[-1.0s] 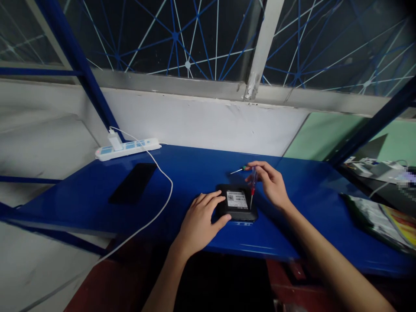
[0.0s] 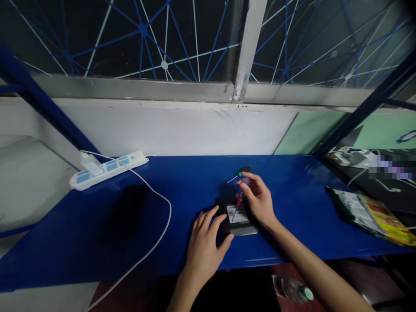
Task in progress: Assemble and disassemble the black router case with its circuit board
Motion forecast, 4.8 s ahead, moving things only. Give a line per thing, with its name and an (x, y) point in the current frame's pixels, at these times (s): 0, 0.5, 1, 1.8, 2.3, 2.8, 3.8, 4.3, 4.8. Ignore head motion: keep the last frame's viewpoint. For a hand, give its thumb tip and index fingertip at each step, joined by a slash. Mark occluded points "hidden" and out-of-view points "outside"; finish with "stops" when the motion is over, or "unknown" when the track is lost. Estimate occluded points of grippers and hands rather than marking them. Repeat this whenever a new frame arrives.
small screwdriver with clear red handle: (240, 198) (229, 192) (245, 194) (248, 204) (253, 203) (253, 200) (248, 202) (267, 196) (279, 201)
right hand: (242, 184)/(242, 175) (237, 192)/(238, 182) (248, 187)/(240, 183) (243, 189)/(240, 183) (246, 188)/(242, 182) (247, 188)/(241, 181) (243, 188)/(240, 178) (262, 178)/(260, 172) (266, 187)/(267, 185)

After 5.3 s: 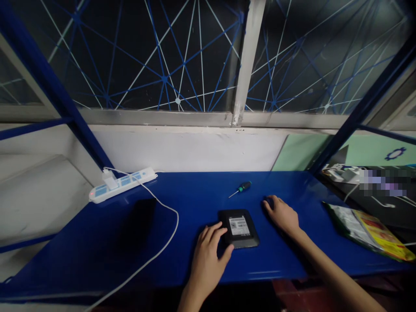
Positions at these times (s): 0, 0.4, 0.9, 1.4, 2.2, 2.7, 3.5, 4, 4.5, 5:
small screwdriver with clear red handle: (274, 211) (275, 210) (276, 209) (250, 202) stops
green and black screwdriver: (241, 189) (241, 189) (241, 189) (241, 189) (264, 189) (275, 205) (280, 215) stops
left hand: (226, 244)/(227, 231) (227, 244)/(228, 231) (227, 245)/(227, 230) (227, 246)/(228, 232) (226, 245)/(227, 232) (226, 243)/(227, 230) (225, 242)/(227, 232) (225, 241)/(227, 231) (229, 250)/(226, 234) (230, 249)/(226, 215)
right hand: (265, 201)/(268, 200) (267, 203)/(268, 201) (270, 204)/(271, 200) (259, 190)/(259, 185) (271, 189)/(273, 180) (282, 199)/(283, 189) (289, 209)/(288, 199) (292, 211)/(290, 200) (287, 218)/(287, 206) (281, 223)/(280, 210)

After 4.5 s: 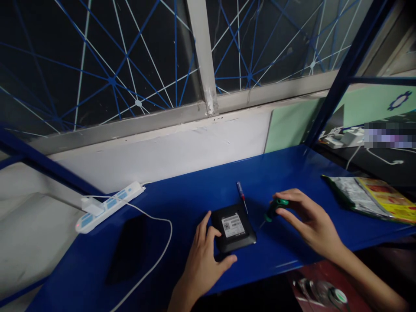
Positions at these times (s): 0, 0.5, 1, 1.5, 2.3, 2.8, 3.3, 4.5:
green and black screwdriver: (272, 211) (268, 214) (290, 226) (294, 236) (283, 236) hidden hidden (270, 199)
left hand: (226, 253)/(220, 238) (228, 252)/(218, 217) (228, 253)/(217, 216) (229, 254)/(218, 216) (230, 258)/(217, 215) (232, 260)/(216, 212) (232, 262)/(215, 212) (220, 240)/(217, 212)
right hand: (278, 212)/(276, 199) (270, 221)/(267, 207) (307, 230)/(310, 220) (314, 248)/(308, 232) (297, 227)/(297, 225) unknown

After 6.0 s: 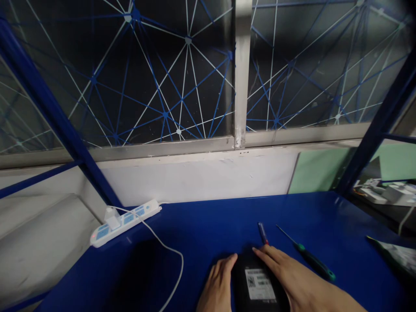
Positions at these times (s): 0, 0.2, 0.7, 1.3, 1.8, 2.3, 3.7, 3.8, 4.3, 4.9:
small screwdriver with clear red handle: (264, 237) (264, 237) (264, 237) (264, 237) (264, 237) hidden hidden hidden (271, 244) (275, 231)
black router case cover with white label: (260, 283) (261, 282) (271, 276) (262, 286) (266, 282) (251, 247) (249, 245) (250, 251) (258, 287) (260, 288)
left hand: (239, 306)/(236, 256) outside/(235, 254) outside/(200, 251) outside/(238, 262) outside/(266, 250) (258, 277)/(251, 222) (243, 272)/(242, 222) (245, 283)/(243, 226) outside/(246, 260) outside/(251, 261)
right hand: outside/(253, 253) outside/(259, 249) outside/(270, 241) outside/(258, 248) outside/(256, 237) (264, 288)/(258, 216) (258, 274)/(251, 217) (261, 284)/(251, 222) (267, 233)/(263, 225) (271, 233)/(270, 221)

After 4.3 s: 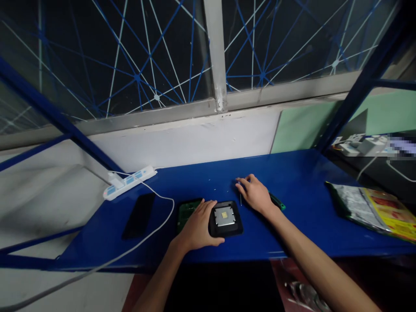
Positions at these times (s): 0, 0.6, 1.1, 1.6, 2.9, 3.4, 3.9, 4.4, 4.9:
small screwdriver with clear red handle: (240, 191) (245, 181) (237, 190) (235, 192) (231, 193) stops
right hand: (238, 184)/(237, 179) (242, 183)/(243, 175) (239, 188)/(239, 173) (237, 191)/(236, 177) (233, 192)/(229, 187) (233, 191)/(227, 187) (230, 199)/(226, 189) (231, 197)/(230, 188) (231, 196)/(229, 186)

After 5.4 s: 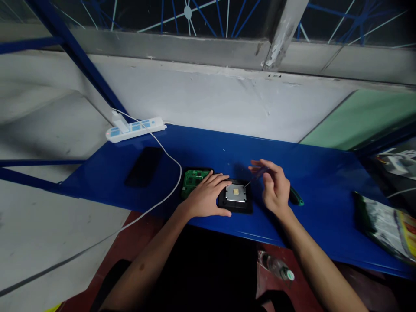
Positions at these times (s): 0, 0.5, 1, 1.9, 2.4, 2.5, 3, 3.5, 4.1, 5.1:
right hand: (264, 173)/(261, 161) (267, 173)/(262, 162) (264, 173)/(262, 159) (263, 171)/(267, 154) (266, 170)/(270, 157) (266, 170)/(270, 157) (265, 172)/(265, 161) (261, 173)/(262, 161) (266, 170)/(271, 159) (264, 172)/(266, 161)

